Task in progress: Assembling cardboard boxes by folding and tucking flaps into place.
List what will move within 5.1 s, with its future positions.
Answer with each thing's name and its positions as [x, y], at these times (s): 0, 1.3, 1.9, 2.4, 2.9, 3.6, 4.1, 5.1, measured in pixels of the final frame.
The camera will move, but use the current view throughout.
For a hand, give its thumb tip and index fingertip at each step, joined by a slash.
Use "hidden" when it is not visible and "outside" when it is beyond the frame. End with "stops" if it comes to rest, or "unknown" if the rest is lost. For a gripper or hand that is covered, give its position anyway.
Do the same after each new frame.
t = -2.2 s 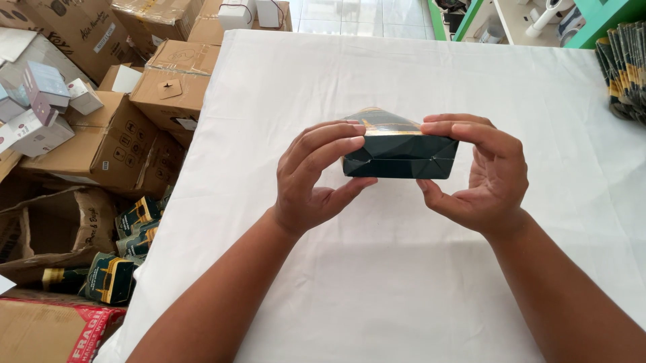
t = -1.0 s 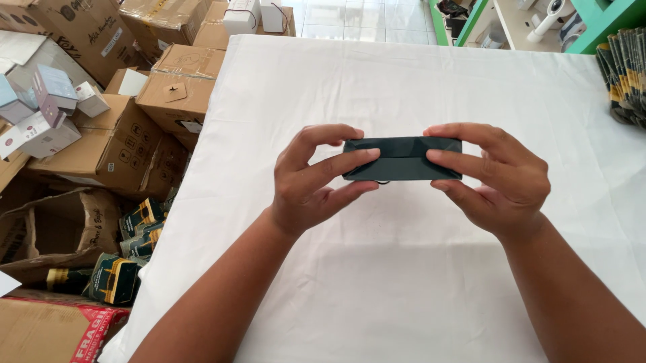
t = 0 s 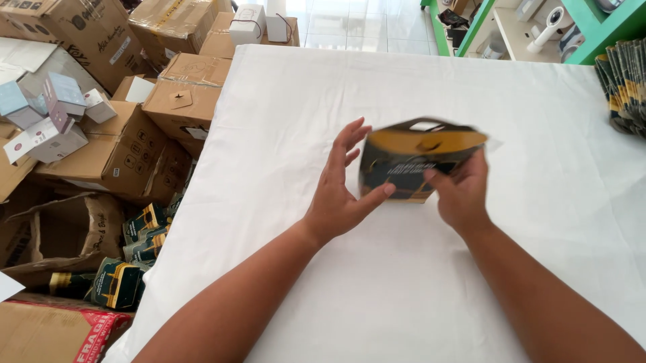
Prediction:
dark green and gold cardboard gift box: [417, 164] [404, 182] [402, 182] [401, 183] [402, 183] [399, 181] [390, 170] [397, 185]
left hand: [395, 187]/[358, 122] [402, 205]/[377, 149] [386, 188]/[384, 155] [380, 182]/[382, 161] [391, 185]/[398, 166] [384, 182]/[372, 164] [374, 172]/[378, 143] [388, 177]/[380, 167]
right hand: [426, 171]/[450, 140] [466, 163]/[453, 147] [420, 172]/[421, 152] [428, 182]/[429, 157] [410, 188]/[410, 170] [422, 180]/[441, 157] [416, 216]/[439, 135] [435, 164]/[418, 163]

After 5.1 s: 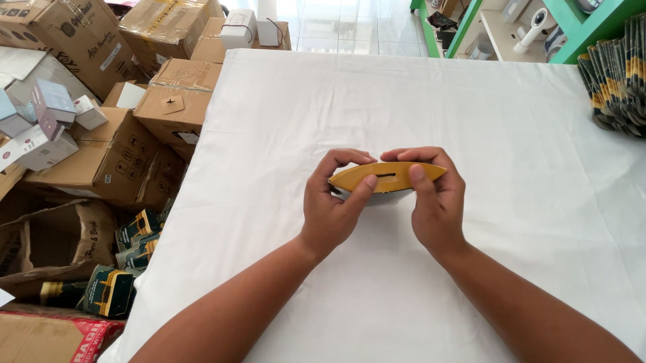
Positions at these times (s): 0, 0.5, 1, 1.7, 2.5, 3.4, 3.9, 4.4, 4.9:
dark green and gold cardboard gift box: [385, 184] [384, 184] [385, 194] [382, 187] [382, 179] [396, 182] [391, 154] [370, 154] [382, 169]
left hand: [375, 176]/[367, 166] [366, 173]/[366, 170] [376, 174]/[367, 183] [379, 176]/[379, 169] [388, 200]/[382, 166] [376, 189]/[372, 167] [372, 166]/[332, 135] [355, 166]/[366, 151] [372, 168]/[373, 161]
right hand: [420, 162]/[405, 162] [417, 166]/[397, 172] [388, 174]/[400, 181] [391, 165]/[397, 169] [395, 169]/[397, 170] [462, 134]/[470, 85] [398, 163]/[413, 137] [404, 155]/[408, 137] [412, 157]/[403, 150]

